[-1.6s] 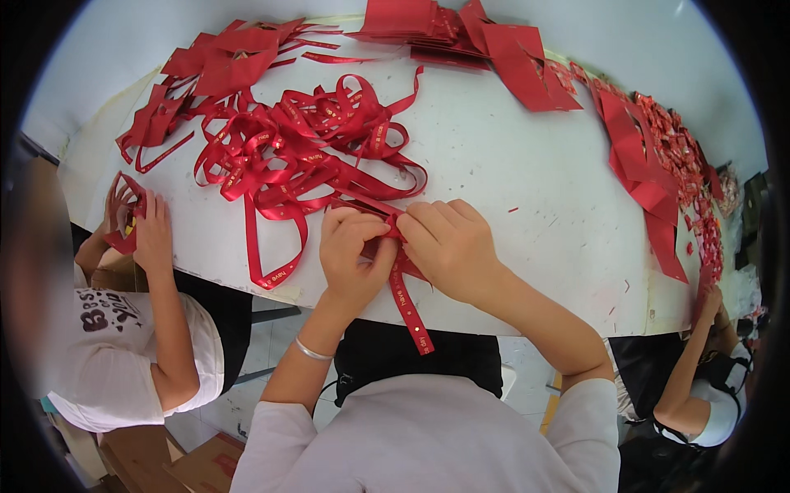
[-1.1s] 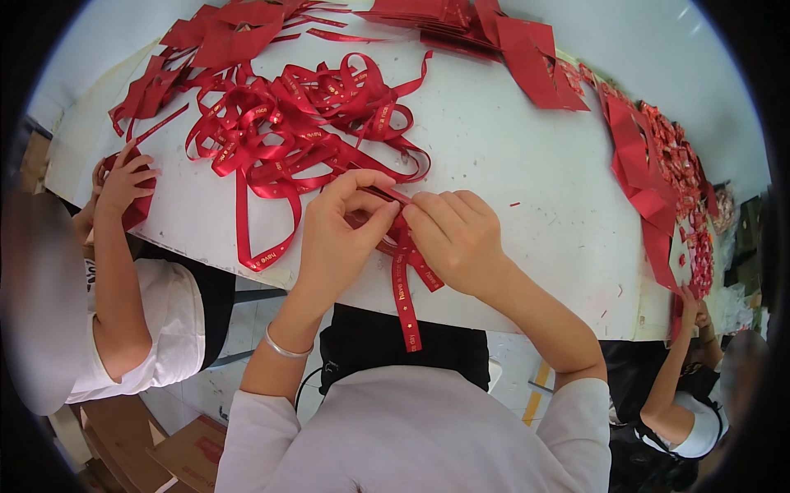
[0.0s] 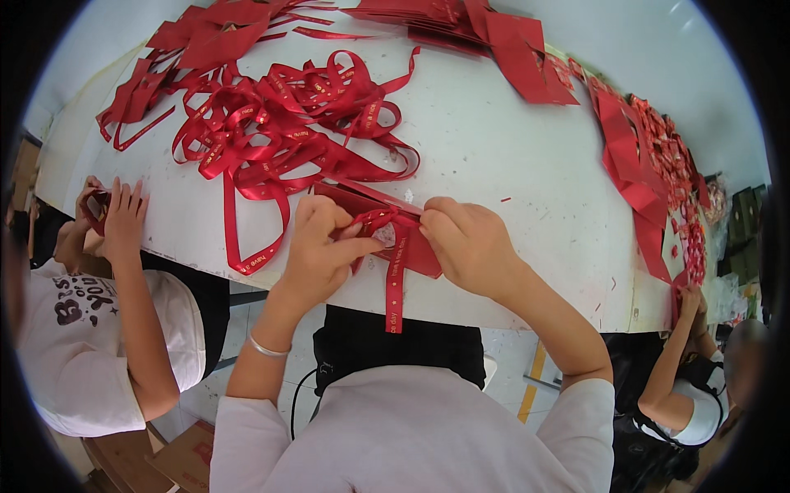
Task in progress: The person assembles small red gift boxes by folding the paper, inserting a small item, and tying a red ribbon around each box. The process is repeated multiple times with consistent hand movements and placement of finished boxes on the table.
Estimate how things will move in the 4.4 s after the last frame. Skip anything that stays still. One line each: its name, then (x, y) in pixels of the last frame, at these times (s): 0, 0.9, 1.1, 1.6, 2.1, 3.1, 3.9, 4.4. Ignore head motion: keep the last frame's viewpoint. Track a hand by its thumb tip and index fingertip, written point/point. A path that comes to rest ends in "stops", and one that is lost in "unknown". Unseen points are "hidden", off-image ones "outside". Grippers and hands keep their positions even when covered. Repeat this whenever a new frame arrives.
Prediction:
red paper gift box: (385, 229) (384, 227) (389, 233) (396, 242) (386, 242) (378, 231) (383, 228) (389, 227)
left hand: (356, 232)/(382, 232) (373, 238)/(374, 221) (375, 232)/(376, 228) (377, 242)/(375, 233) (357, 232)/(356, 254) (384, 259)/(375, 259) (373, 233)/(347, 206) (365, 228)/(345, 224)
right hand: (425, 238)/(429, 226) (398, 217)/(399, 206) (388, 225)/(379, 216) (427, 264)/(436, 239) (450, 237)/(449, 225) (401, 212)/(390, 204) (435, 228)/(441, 212) (427, 240)/(444, 231)

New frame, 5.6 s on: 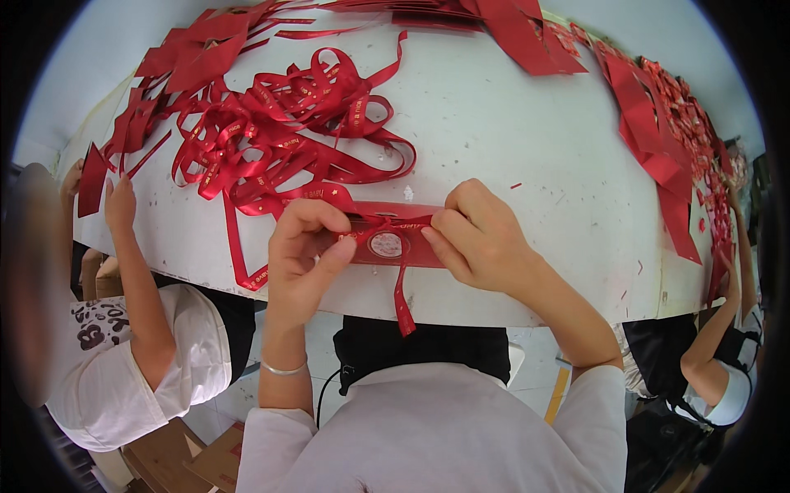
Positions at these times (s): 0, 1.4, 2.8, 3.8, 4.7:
red paper gift box: (388, 237) (376, 237) (403, 237) (327, 35) (228, 69)
red paper gift box: (655, 154) (655, 154) (655, 154) (655, 154) (630, 124)
red printed ribbon: (388, 226) (385, 229) (405, 237) (309, 24) (229, 69)
left hand: (353, 245)/(336, 221) (335, 239)/(327, 234) (347, 236)/(344, 201) (352, 227)/(342, 217) (327, 234)/(323, 236)
right hand: (430, 233)/(450, 233) (437, 233)/(447, 235) (452, 262)/(430, 185) (345, 15)/(350, 10) (608, 113)/(619, 107)

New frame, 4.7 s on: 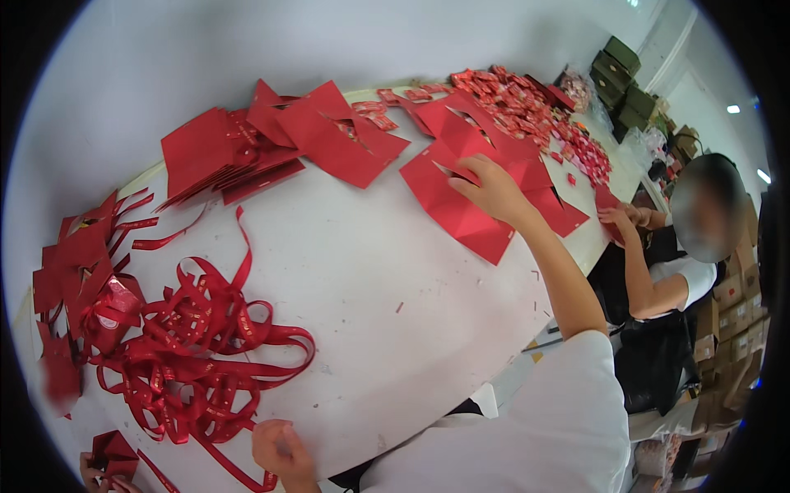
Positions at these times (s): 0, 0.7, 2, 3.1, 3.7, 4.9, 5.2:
red paper gift box: (462, 197) (456, 214) (362, 366) (371, 371) (390, 359) (392, 363) (382, 369)
yellow and blue snack packet: hidden (431, 207) (359, 340) (401, 350) (401, 324) hidden hidden
left hand: (284, 426)/(282, 428) (419, 287)/(417, 252) (329, 347)/(274, 328) (335, 379)/(314, 351) (399, 398)/(376, 348) (377, 399)/(376, 373) (373, 398)/(373, 377)
right hand: (438, 182)/(445, 164) (461, 294)/(459, 259) (422, 407)/(408, 402) (433, 392)/(429, 358) (418, 372)/(408, 329) (436, 352)/(418, 341) (428, 360)/(410, 322)

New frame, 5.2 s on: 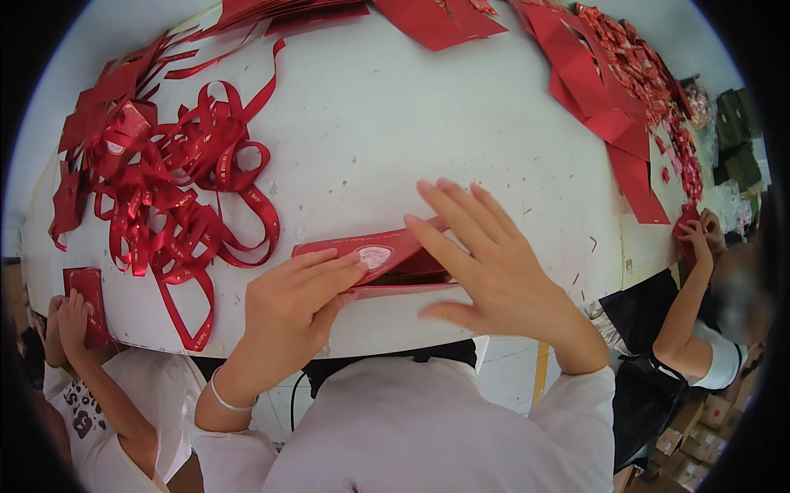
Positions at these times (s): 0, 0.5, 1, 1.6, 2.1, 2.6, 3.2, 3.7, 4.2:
red paper gift box: (370, 263) (363, 269) (367, 296) (367, 265) (367, 276) (358, 276) (350, 277) (363, 284) (336, 301)
red printed ribbon: hidden hidden hidden hidden hidden hidden (194, 183) outside (524, 245)
left hand: (341, 294)/(351, 267) (334, 306)/(341, 272) (321, 318)/(340, 285) (330, 304)/(325, 250) (326, 319)/(318, 296) (344, 312)/(349, 275) (358, 288)/(348, 270) (364, 290)/(358, 272) (321, 316)/(312, 293)
right hand: (429, 279)/(427, 216) (418, 313)/(408, 225) (439, 278)/(411, 257) (421, 291)/(414, 232) (431, 290)/(423, 241) (428, 287)/(402, 250) (196, 174)/(199, 172) unknown

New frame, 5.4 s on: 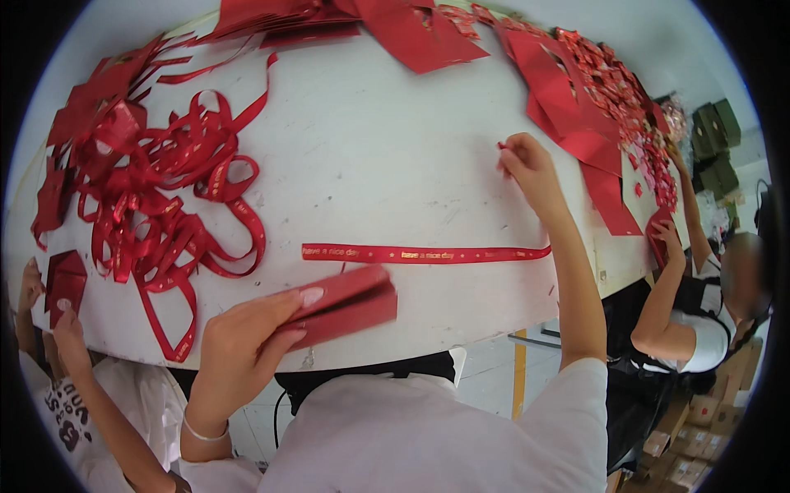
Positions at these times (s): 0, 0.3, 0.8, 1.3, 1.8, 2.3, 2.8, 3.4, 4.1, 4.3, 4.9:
red paper gift box: (323, 311) (326, 278) (352, 320) (346, 322) (355, 320) (356, 320) (350, 323) (344, 317) (339, 322) (341, 321) (334, 317)
red printed ribbon: (494, 254) (422, 241) (432, 234) (432, 228) (412, 222) (385, 220) (411, 225) (437, 239) (447, 242) (438, 240) (440, 244)
left hand: (299, 333)/(299, 297) (311, 303)/(306, 272) (345, 345)/(361, 318) (348, 355)/(366, 328) (348, 349)/(361, 326) (349, 361)/(331, 333) (338, 344)/(355, 324) (340, 348)/(348, 316) (338, 344)/(347, 305) (340, 340)/(338, 278) (342, 337)/(343, 276)
right hand: (504, 154)/(501, 151) (421, 275)/(398, 283) (393, 318)/(384, 317) (381, 336)/(376, 331) (373, 333)/(376, 331) (365, 315)/(358, 316) (368, 311)/(356, 311) (379, 328)/(367, 319) (385, 325)/(380, 321) (399, 312)/(388, 302) (373, 311)/(366, 314)

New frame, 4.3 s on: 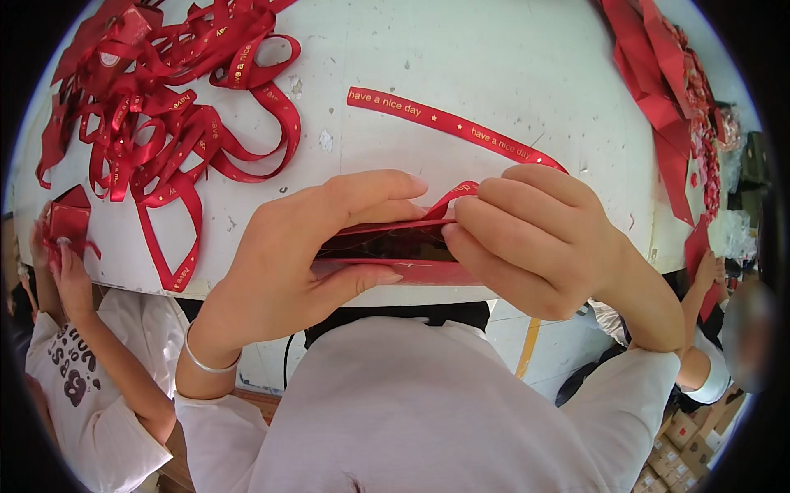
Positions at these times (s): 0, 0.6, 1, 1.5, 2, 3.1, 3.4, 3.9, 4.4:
red paper gift box: (397, 249) (391, 242) (417, 232) (407, 248) (390, 270) (379, 267) (380, 271) (425, 236) (436, 241)
red printed ribbon: (543, 160) (550, 164) (518, 174) (477, 141) (442, 161) (452, 168) (450, 170) (448, 161) (420, 207)
left hand: (390, 274)/(405, 187) (395, 271)/(416, 185) (396, 270)/(416, 215) (383, 287)/(358, 249) (374, 312)/(369, 315) (380, 309)/(382, 325) (385, 311)/(393, 322) (399, 301)/(408, 281) (389, 266)/(412, 192)
right hand: (474, 246)/(468, 230) (443, 239)/(437, 243) (471, 321)/(466, 305) (449, 292)/(414, 287) (442, 291)/(443, 277) (465, 313)/(455, 288) (460, 308)/(453, 285) (446, 303)/(449, 301) (485, 399)/(489, 395)

